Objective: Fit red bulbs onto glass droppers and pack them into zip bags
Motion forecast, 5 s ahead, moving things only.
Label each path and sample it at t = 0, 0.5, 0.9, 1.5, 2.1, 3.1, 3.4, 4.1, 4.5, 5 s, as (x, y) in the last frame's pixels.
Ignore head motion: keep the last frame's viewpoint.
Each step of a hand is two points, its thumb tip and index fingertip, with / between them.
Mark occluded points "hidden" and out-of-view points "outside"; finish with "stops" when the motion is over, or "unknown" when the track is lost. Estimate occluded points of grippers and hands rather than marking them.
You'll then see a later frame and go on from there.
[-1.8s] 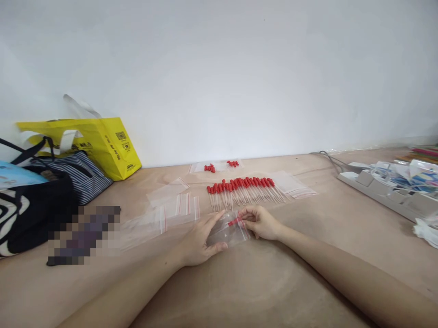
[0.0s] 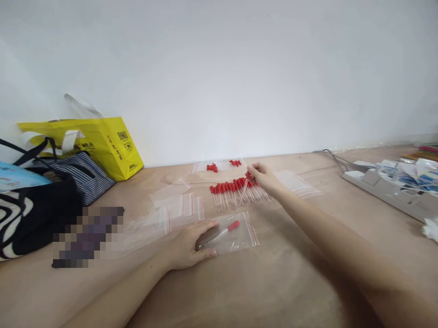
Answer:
glass dropper with red bulb: (245, 187) (264, 210) (240, 230) (227, 235) (228, 232) stops
glass dropper with red bulb: hidden hidden hidden hidden hidden (269, 207) (268, 214) (232, 237) (231, 233) (231, 233)
right hand: (247, 167)/(247, 174) (269, 189)/(271, 197) (250, 216)/(253, 216) (242, 224)/(243, 225) (230, 186)/(230, 185) (282, 193)/(279, 197) (278, 199)/(274, 202) (250, 230)/(249, 232) (250, 217)/(249, 219) (232, 182)/(233, 181)

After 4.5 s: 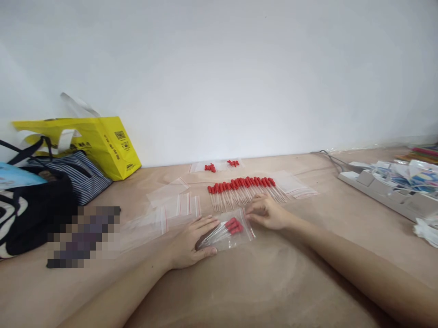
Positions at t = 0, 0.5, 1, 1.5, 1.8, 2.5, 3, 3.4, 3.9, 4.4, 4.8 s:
glass dropper with red bulb: hidden hidden (251, 188) (255, 217) (267, 207) (242, 230) (229, 232) stops
right hand: (247, 216)/(246, 218) (230, 182)/(231, 181) (255, 168)/(254, 171) (267, 198)/(267, 203) (278, 191)/(279, 195) (253, 228)/(248, 224) (244, 227)/(242, 225) (245, 230)/(244, 230) (241, 227)/(244, 227) (247, 199)/(248, 201) (244, 185)/(247, 185)

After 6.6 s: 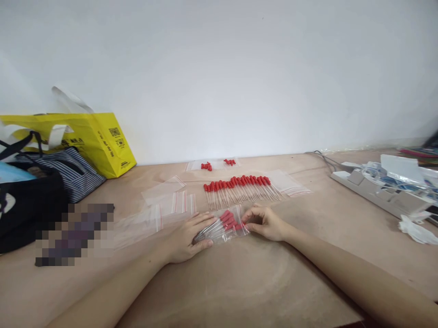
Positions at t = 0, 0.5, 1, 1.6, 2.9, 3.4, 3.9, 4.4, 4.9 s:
clear zip bag: (221, 227) (221, 227) (223, 227) (221, 229) (213, 223) (212, 219) (211, 220) (209, 217) (212, 220)
glass dropper with red bulb: (230, 231) (223, 233) (220, 235) hidden hidden hidden hidden hidden hidden
left hand: (212, 242)/(219, 220) (212, 242)/(219, 220) (212, 241)/(218, 220) (204, 231)/(216, 224) (219, 241)/(222, 231) (211, 234)/(217, 232) (207, 235)/(212, 238) (208, 233)/(213, 236) (206, 234)/(207, 241)
right hand: (244, 227)/(244, 225) (238, 233)/(244, 221) (241, 226)/(239, 217) (244, 221)/(238, 225) (230, 223)/(231, 226) (230, 221)/(230, 225) (230, 221)/(233, 227) (214, 229)/(218, 233) (231, 220)/(234, 226)

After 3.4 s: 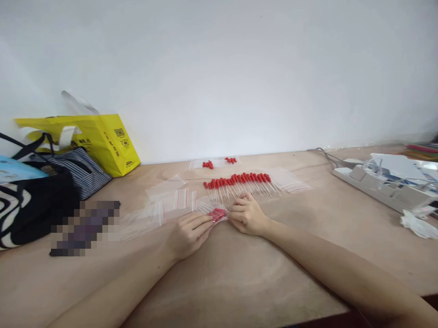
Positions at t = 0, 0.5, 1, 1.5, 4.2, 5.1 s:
clear zip bag: (212, 213) (211, 215) (210, 212) (212, 214) (187, 184) (187, 184)
clear zip bag: hidden hidden hidden hidden (164, 182) (214, 224)
left hand: (211, 227)/(217, 225) (207, 228)/(212, 231) (208, 226)/(213, 229) (206, 228)/(207, 234) (164, 175)/(160, 179) (218, 245)/(219, 208)
right hand: (229, 215)/(230, 220) (229, 216)/(233, 221) (214, 223)/(218, 227) (230, 215)/(234, 221) (237, 214)/(237, 217) (235, 221)/(229, 220)

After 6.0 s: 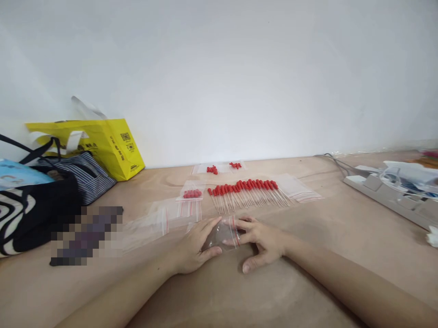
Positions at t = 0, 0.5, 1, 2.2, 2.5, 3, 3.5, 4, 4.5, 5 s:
clear zip bag: (220, 236) (222, 236) (222, 235) (230, 237) (224, 237) stops
glass dropper with red bulb: hidden hidden (234, 192) (230, 238) (229, 237) (222, 236) stops
glass dropper with red bulb: hidden hidden hidden hidden hidden hidden (224, 194) (237, 190) (259, 217) (241, 230)
left hand: (221, 249)/(224, 219) (222, 247)/(226, 221) (222, 247)/(226, 221) (230, 249)/(232, 220) (216, 257)/(219, 226) (214, 258)/(220, 228) (213, 257)/(219, 228) (214, 257)/(219, 228) (213, 246)/(221, 227) (215, 250)/(221, 227)
right hand: (248, 279)/(227, 251) (232, 187)/(231, 184) (230, 185)/(230, 185) (240, 234)/(240, 233) (241, 229)/(239, 230) (241, 210)/(242, 213) (220, 191)/(220, 189) (238, 176)/(239, 174) (266, 196)/(270, 197) (247, 226)/(250, 222)

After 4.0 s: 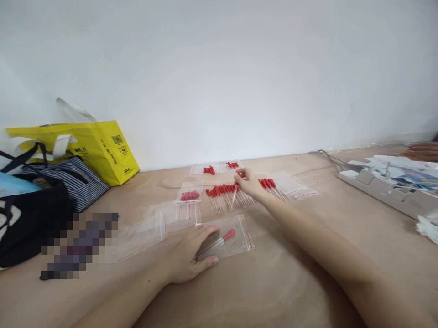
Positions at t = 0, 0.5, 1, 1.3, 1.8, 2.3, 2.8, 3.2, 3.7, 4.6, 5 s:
glass dropper with red bulb: (235, 190) (259, 216) (243, 231) (232, 241) (225, 240) stops
glass dropper with red bulb: hidden hidden hidden hidden hidden hidden (256, 192) (261, 218) (240, 236) (225, 236) (225, 239)
left hand: (215, 259)/(219, 230) (214, 248)/(220, 229) stops
right hand: (235, 176)/(236, 174) (265, 194)/(268, 196) (247, 226)/(250, 222) (241, 235)/(238, 235) (245, 199)/(244, 199) (236, 183)/(238, 181) (256, 174)/(254, 175) (271, 199)/(269, 200) (250, 235)/(247, 231) (240, 234)/(246, 231) (243, 186)/(243, 187)

